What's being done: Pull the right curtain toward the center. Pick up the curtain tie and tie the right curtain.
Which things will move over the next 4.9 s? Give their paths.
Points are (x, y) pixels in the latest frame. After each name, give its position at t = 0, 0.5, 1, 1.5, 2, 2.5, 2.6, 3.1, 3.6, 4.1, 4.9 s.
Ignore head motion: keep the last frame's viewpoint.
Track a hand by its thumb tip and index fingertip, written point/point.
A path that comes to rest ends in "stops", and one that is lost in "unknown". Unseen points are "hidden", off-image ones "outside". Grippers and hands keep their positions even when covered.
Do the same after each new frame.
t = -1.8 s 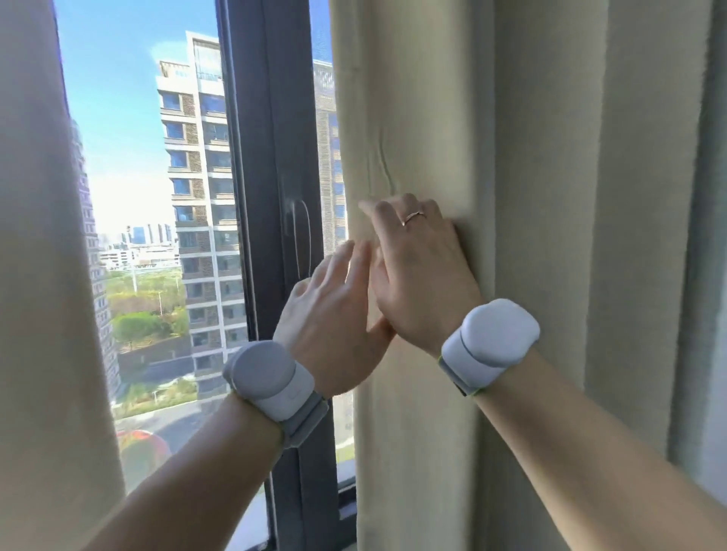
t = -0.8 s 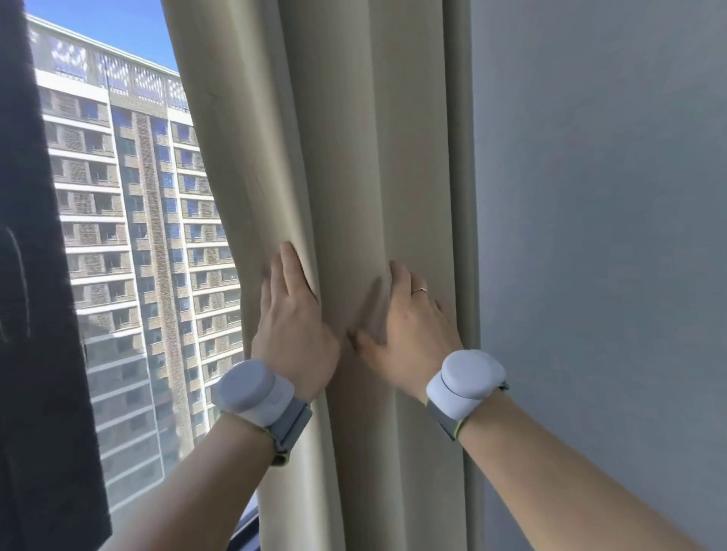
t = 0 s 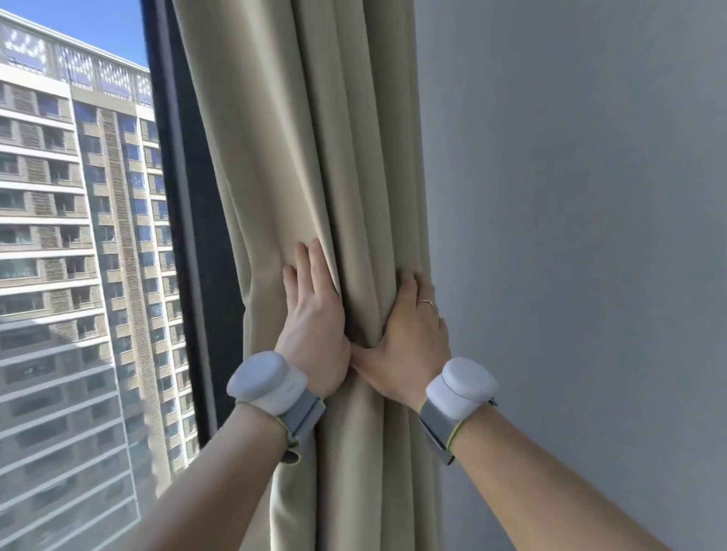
beige curtain panel: (341, 273) (380, 259) (365, 246) (363, 239) (354, 230) (349, 234) (342, 231) (322, 273) stops
left hand: (315, 319)/(301, 241) (398, 327)/(395, 269) (389, 269)/(376, 266) (410, 250)/(365, 237) (402, 249)/(362, 176) (394, 250)/(380, 197) (394, 243)/(378, 204) (339, 262)/(343, 244) (219, 371)/(220, 364) (155, 534)/(146, 526) outside
right hand: (331, 337)/(400, 269) (398, 326)/(399, 292) (387, 292)/(401, 239) (376, 286)/(399, 271) (375, 289)/(365, 275) (366, 301)/(360, 281) (360, 287)/(365, 252) (348, 237)/(326, 199) (229, 350)/(225, 345) (169, 524)/(169, 520) outside

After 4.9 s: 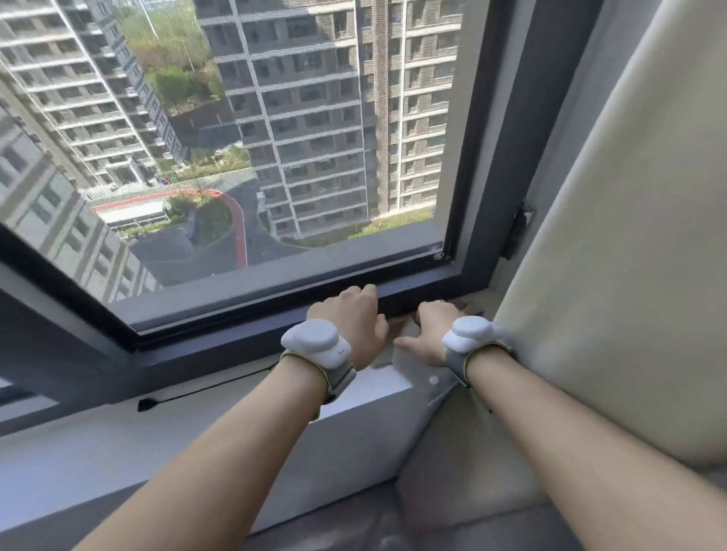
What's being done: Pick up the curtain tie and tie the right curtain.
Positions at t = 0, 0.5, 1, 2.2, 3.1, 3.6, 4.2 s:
beige fabric curtain tie: (418, 361) (464, 266) hidden hidden hidden hidden hidden
left hand: (382, 308)/(370, 299) (509, 257)/(494, 194) (551, 8)/(525, 36) outside unknown
right hand: (396, 336)/(420, 334) (518, 193)/(483, 197) outside outside unknown

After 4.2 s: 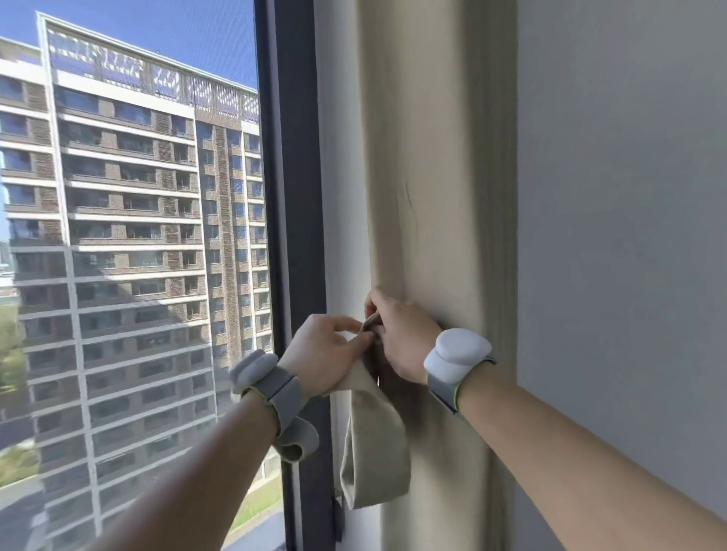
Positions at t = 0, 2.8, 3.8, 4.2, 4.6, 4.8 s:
beige fabric curtain tie: (375, 443) (522, 279) (438, 314) (340, 346) (361, 325) (369, 321)
left hand: (372, 329)/(374, 333) (347, 286)/(351, 292) (378, 332)/(371, 301) (316, 341)/(307, 314) (382, 325)/(380, 327) (384, 313)/(389, 326)
right hand: (380, 326)/(370, 314) (554, 264)/(557, 267) (433, 304)/(425, 251) (479, 290)/(466, 300) (429, 308)/(426, 315) (401, 320)/(402, 325)

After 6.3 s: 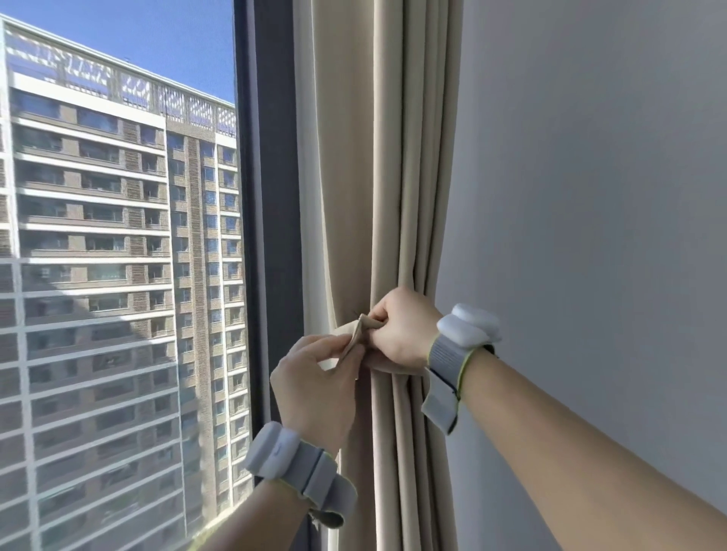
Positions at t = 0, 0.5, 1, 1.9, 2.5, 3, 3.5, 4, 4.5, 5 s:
beige curtain panel: (383, 267) (383, 267) (383, 267) (383, 267) (383, 267) (383, 267) (383, 267) (383, 267) (383, 267) (419, 259)
beige fabric curtain tie: (369, 347) (373, 345) (384, 355) (375, 344) (379, 363) (385, 353) (396, 384) (413, 402) (421, 393) (439, 396)
left hand: (361, 342)/(358, 331) (367, 344)/(367, 330) (368, 343)/(349, 307) (346, 313)/(363, 308) (342, 331)/(342, 356) (335, 336)/(346, 327) (375, 335)/(365, 358) (412, 379)/(395, 364) (392, 376)/(377, 376) (410, 316)/(405, 277)
right hand: (364, 335)/(371, 346) (369, 330)/(368, 338) (349, 320)/(363, 335) (369, 328)/(367, 329) (391, 349)/(414, 351) (425, 348)/(427, 349) (405, 348)/(429, 356) (435, 366)/(410, 369) (480, 379)/(482, 384) (425, 304)/(437, 304)

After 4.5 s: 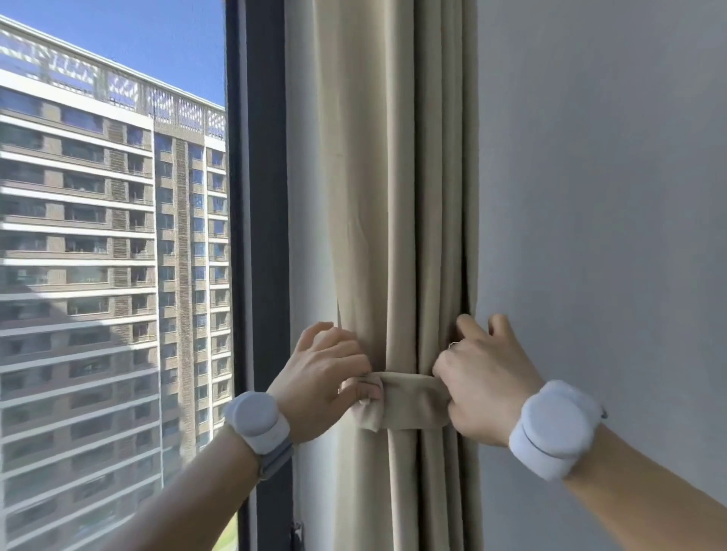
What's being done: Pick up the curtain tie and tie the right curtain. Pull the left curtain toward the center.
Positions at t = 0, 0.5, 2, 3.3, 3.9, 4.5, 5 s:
beige curtain panel: (406, 273) (399, 271) (369, 277) (388, 273) (384, 272) (380, 297) (380, 297)
beige fabric curtain tie: (403, 401) (419, 404) stops
left hand: (376, 384)/(362, 384) (394, 324)/(389, 286) (394, 331)/(387, 315) (344, 256)/(355, 306) (337, 269)/(331, 304) (311, 313)/(309, 291) (32, 346)/(3, 317)
right hand: (462, 387)/(464, 392) (410, 312)/(421, 313) (414, 301)/(419, 288) (410, 336)/(426, 337) (402, 344)/(418, 330) (323, 307)/(327, 307) (61, 370)/(80, 340)

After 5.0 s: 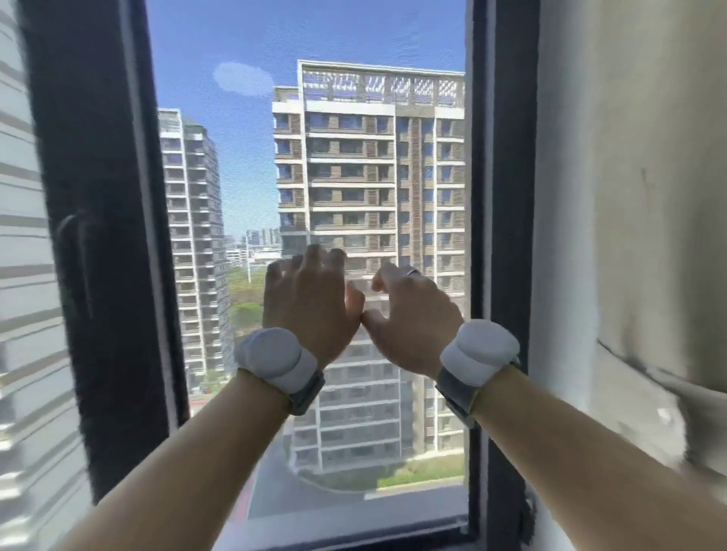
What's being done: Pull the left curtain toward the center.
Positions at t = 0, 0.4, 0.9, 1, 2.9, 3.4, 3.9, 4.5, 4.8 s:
left hand: (347, 282)/(333, 262) (52, 320)/(20, 310) outside outside unknown
right hand: (362, 301)/(370, 282) (85, 355)/(98, 327) outside outside unknown

